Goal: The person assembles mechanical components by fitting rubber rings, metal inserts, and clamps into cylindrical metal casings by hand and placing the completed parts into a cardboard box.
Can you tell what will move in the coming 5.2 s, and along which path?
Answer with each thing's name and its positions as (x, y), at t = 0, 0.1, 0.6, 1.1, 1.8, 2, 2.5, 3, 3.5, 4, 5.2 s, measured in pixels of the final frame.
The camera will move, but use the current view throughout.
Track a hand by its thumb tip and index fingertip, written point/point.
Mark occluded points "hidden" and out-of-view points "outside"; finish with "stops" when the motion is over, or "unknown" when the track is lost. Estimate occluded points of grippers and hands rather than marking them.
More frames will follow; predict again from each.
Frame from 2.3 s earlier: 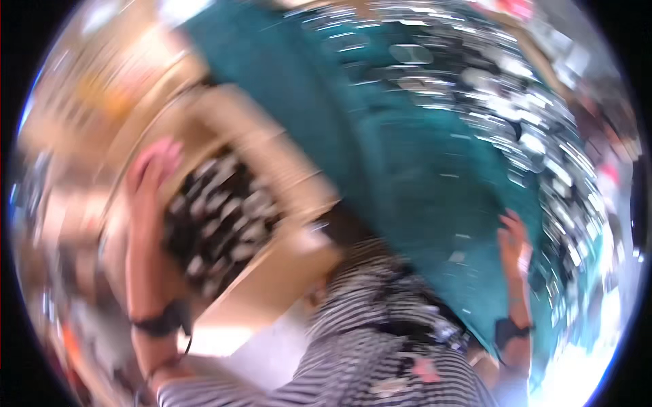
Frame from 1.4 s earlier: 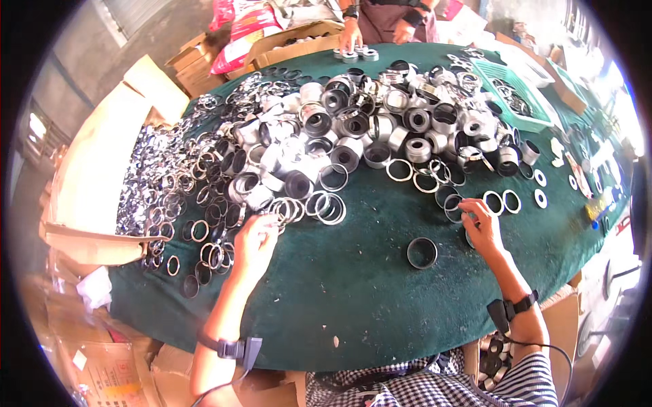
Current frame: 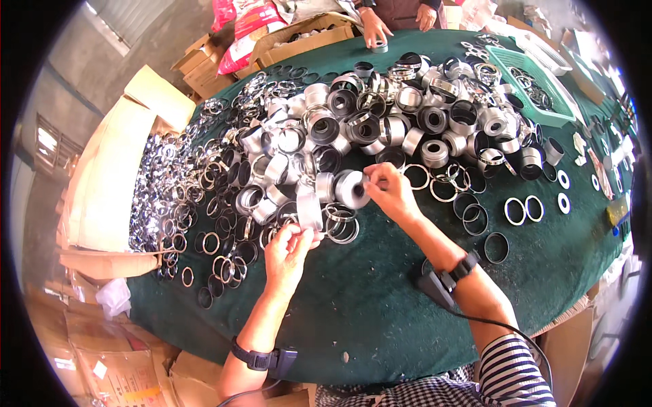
silver cylindrical casing: (309, 209) (310, 215) (309, 257) (305, 266) (293, 277) (291, 285) (315, 315) (329, 329) (325, 326) (330, 315) (349, 327)
silver cylindrical casing: (351, 189) (342, 221) (344, 269) (316, 273) (311, 275) (310, 282) (341, 305) (350, 311) (350, 315) (394, 306) (391, 323)
shiny metal ring: (342, 227) (342, 227) (342, 227) (342, 227) (342, 227) (342, 227) (342, 227) (342, 227) (342, 227) (342, 227) (355, 284)
shiny metal ring: (432, 269) (432, 269) (432, 269) (432, 269) (432, 269) (432, 269) (432, 269) (432, 269) (432, 269) (432, 269) (373, 283)
left hand: (308, 231)/(310, 232) (309, 238)/(311, 240) (308, 271)/(311, 270) (306, 280)/(307, 279) (294, 295)/(293, 291) (295, 304)/(295, 301) (297, 322)/(276, 273) (344, 328)/(302, 285) (328, 330)/(302, 268) (340, 320)/(318, 287) (347, 301)/(324, 275)
right hand: (361, 188)/(370, 183) (358, 207)/(364, 197) (351, 288)/(349, 266) (342, 288)/(339, 258) (304, 296)/(304, 249) (309, 311)/(308, 253) (333, 330)/(334, 267) (364, 338)/(346, 263) (347, 341)/(339, 279) (395, 318)/(386, 290) (372, 306)/(377, 299)

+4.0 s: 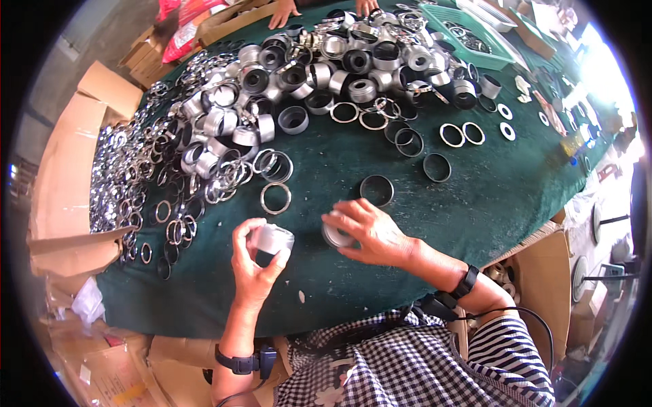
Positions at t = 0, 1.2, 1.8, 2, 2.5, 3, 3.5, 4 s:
silver cylindrical casing: (272, 242) (299, 261) stops
silver cylindrical casing: (339, 230) (338, 248) stops
shiny metal ring: (275, 197) (291, 205) (289, 210) (297, 212) (288, 209) (271, 227) (250, 259) (298, 259)
shiny metal ring: (376, 190) (308, 202) (298, 208) (304, 211) (297, 208) (346, 213) (347, 245) (341, 243)
left hand: (287, 253)/(260, 221) (288, 227)/(260, 200) (298, 240)/(297, 232) (302, 242)/(296, 234) (300, 235)/(298, 226) (266, 245)/(267, 235) (264, 267)/(242, 244) (312, 273)/(296, 240)
right hand: (346, 248)/(327, 215) (314, 229)/(317, 220) (320, 237)/(315, 224) (308, 231)/(306, 219) (308, 246)/(307, 232) (341, 232)/(346, 193) (354, 267)/(342, 240) (347, 265)/(330, 246)

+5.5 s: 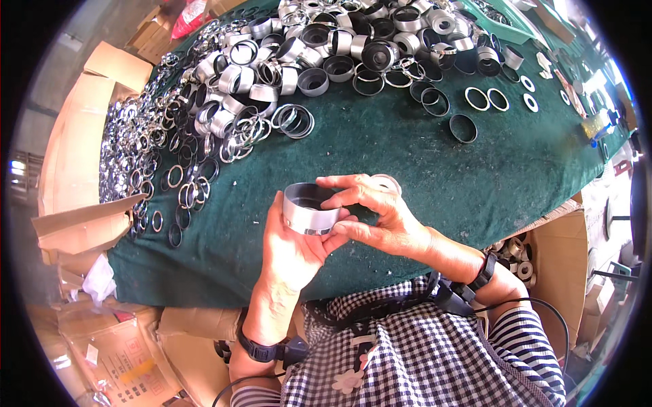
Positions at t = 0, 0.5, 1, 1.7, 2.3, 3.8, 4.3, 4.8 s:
silver cylindrical casing: (311, 207) (327, 212) (339, 208) (532, 241) hidden hidden hidden hidden
silver cylindrical casing: (384, 188) (384, 188) (468, 223) (521, 249) hidden hidden hidden hidden
shiny metal ring: (309, 227) (319, 227) (443, 236) (532, 238) hidden hidden hidden hidden
silver cylindrical casing: (488, 61) (488, 61) (488, 61) (488, 61) (488, 61) (427, 161) (416, 172) (423, 182)
left hand: (275, 194)/(322, 188) (294, 201)/(327, 194) (341, 224)/(322, 176) (340, 190)/(336, 158) (310, 185)/(306, 163) (398, 190)/(382, 139) (390, 203)/(360, 139) (390, 220)/(348, 150)
right hand: (341, 231)/(328, 204) (339, 241)/(338, 209) (347, 231)/(328, 196) (521, 262)/(530, 246) (501, 104)/(512, 92) (424, 193)/(433, 158) (393, 208)/(409, 183) (433, 213)/(429, 169)

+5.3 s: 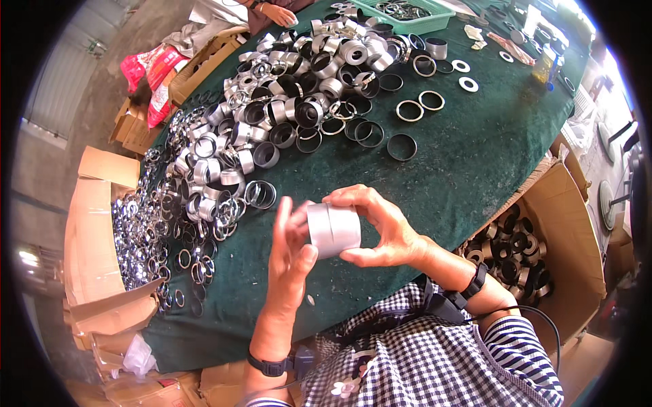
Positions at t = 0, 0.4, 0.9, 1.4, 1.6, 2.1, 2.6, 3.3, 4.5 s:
silver cylindrical casing: (320, 231) (311, 233) (312, 231) (315, 224) (313, 228) (323, 248) stops
silver cylindrical casing: (345, 227) (334, 221) (336, 224) (334, 212) (353, 206) (372, 207) stops
shiny metal ring: (260, 194) (260, 194) (260, 194) (260, 194) (260, 194) (260, 194) (260, 194) (287, 201) (326, 203)
shiny metal ring: (409, 110) (409, 110) (409, 110) (409, 110) (409, 110) (409, 110) (409, 110) (366, 175) (333, 198)
left hand: (316, 252)/(282, 199) (331, 253)/(275, 186) (308, 253)/(275, 192) (337, 243)/(288, 189) (333, 240)/(303, 207) (308, 248)/(291, 228) (269, 221)/(264, 206) (279, 216)/(280, 209) (332, 233)/(332, 221)
right hand: (343, 257)/(333, 200) (358, 236)/(334, 189) (334, 257)/(329, 187) (344, 232)/(326, 178) (362, 230)/(350, 191) outside (402, 174)/(405, 174) (378, 165)/(367, 163) (332, 220)/(327, 215)

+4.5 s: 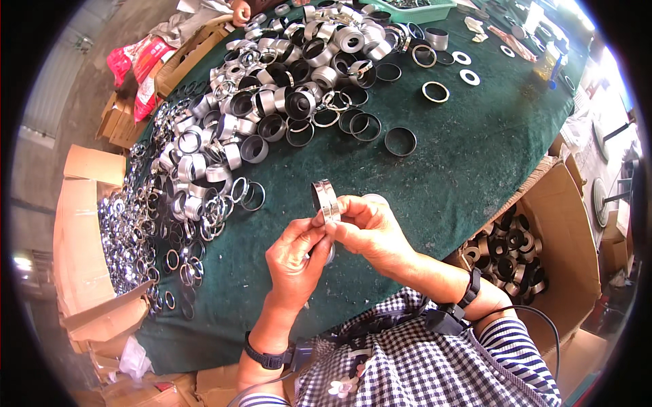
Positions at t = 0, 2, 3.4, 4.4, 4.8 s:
silver cylindrical casing: (374, 205) (372, 212) (375, 207) (354, 230) (355, 237)
shiny metal ring: (321, 203) hidden hidden (323, 244) (324, 251)
shiny metal ring: (330, 201) (387, 210) hidden (340, 236) (364, 235)
left hand: (328, 237)/(328, 223) (252, 261)/(238, 246) (348, 249)/(334, 222) (338, 262)/(305, 226) (351, 272)/(309, 225)
right hand: (328, 225)/(322, 219) (365, 230)/(360, 204) (376, 218)/(366, 201) (352, 252)/(342, 209) (356, 269)/(344, 199)

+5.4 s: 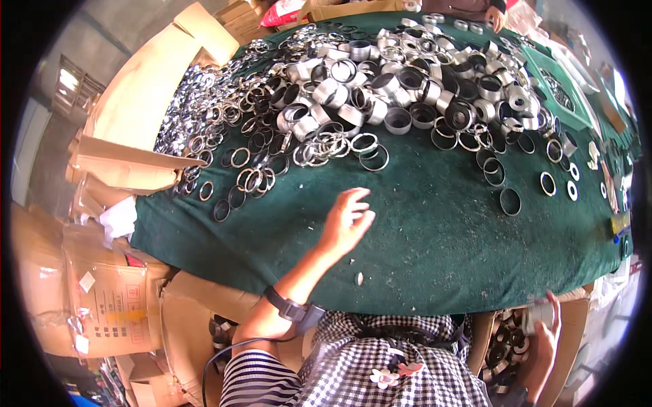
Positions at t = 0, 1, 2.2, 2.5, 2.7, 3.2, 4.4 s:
silver cylindrical casing: hidden (376, 140) (448, 180) (459, 199) (461, 207) (472, 214) (471, 219)
silver cylindrical casing: hidden hidden (480, 189) (489, 209) (491, 218) (489, 221) (487, 223)
left hand: (372, 216)/(365, 190) (366, 152)/(368, 133) (441, 205)/(441, 204) (452, 227)/(451, 223) (454, 238)/(454, 230) (471, 248)/(477, 168) (455, 245)/(481, 176)
right hand: (535, 310)/(543, 277) (478, 247)/(481, 227) (475, 205)/(486, 172) (477, 228)/(495, 181) (476, 241)/(495, 190) (475, 264)/(505, 198) (502, 248)/(494, 189)

